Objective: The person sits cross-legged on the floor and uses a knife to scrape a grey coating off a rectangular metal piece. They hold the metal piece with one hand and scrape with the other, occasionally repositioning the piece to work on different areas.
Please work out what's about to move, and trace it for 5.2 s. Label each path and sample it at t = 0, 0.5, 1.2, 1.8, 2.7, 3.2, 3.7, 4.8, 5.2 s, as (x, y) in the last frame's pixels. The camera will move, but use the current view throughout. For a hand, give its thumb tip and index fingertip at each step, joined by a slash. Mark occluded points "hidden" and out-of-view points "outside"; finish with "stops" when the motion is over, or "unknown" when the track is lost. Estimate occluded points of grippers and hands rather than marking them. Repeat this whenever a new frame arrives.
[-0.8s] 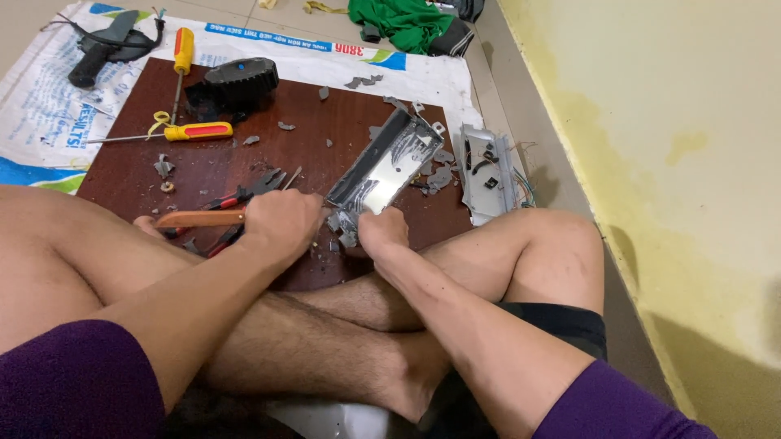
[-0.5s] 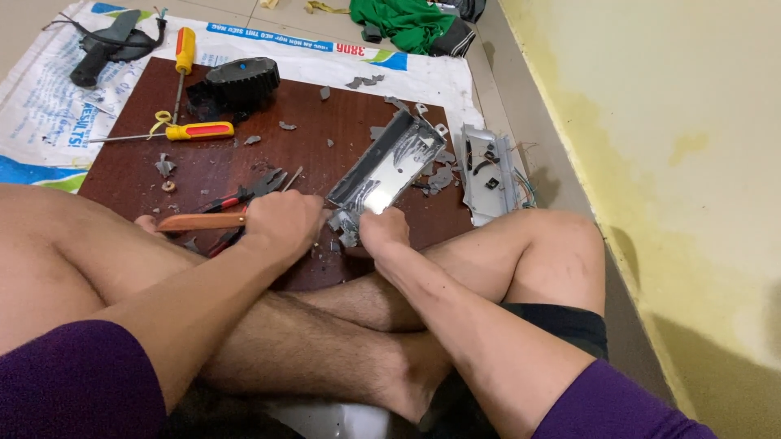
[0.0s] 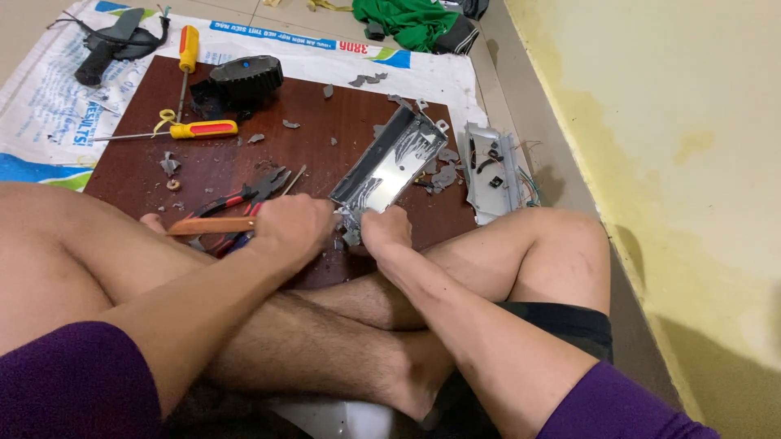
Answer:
left hand: (329, 223)/(316, 228) (322, 217)/(308, 222) (324, 214)/(306, 222) (312, 223)/(309, 227) (300, 212)/(301, 224) (305, 220)/(307, 226) stops

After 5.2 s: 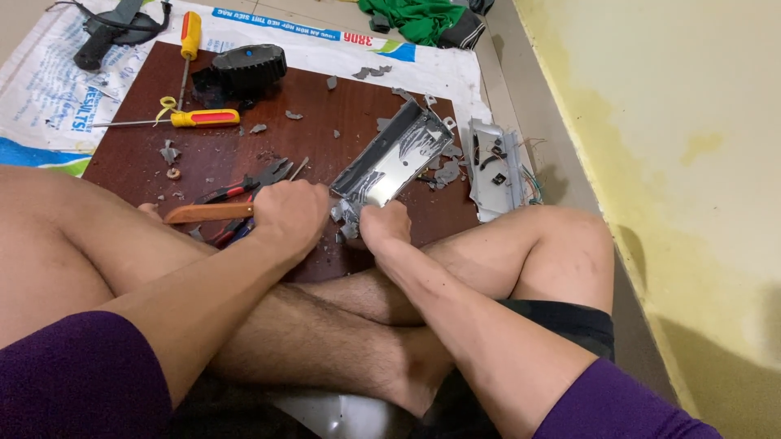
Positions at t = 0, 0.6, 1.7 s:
rectangular metal housing with grey coating: (394, 160) (395, 161) (400, 176)
left hand: (302, 214)/(304, 215) (302, 209)/(303, 217) (322, 207)/(313, 207)

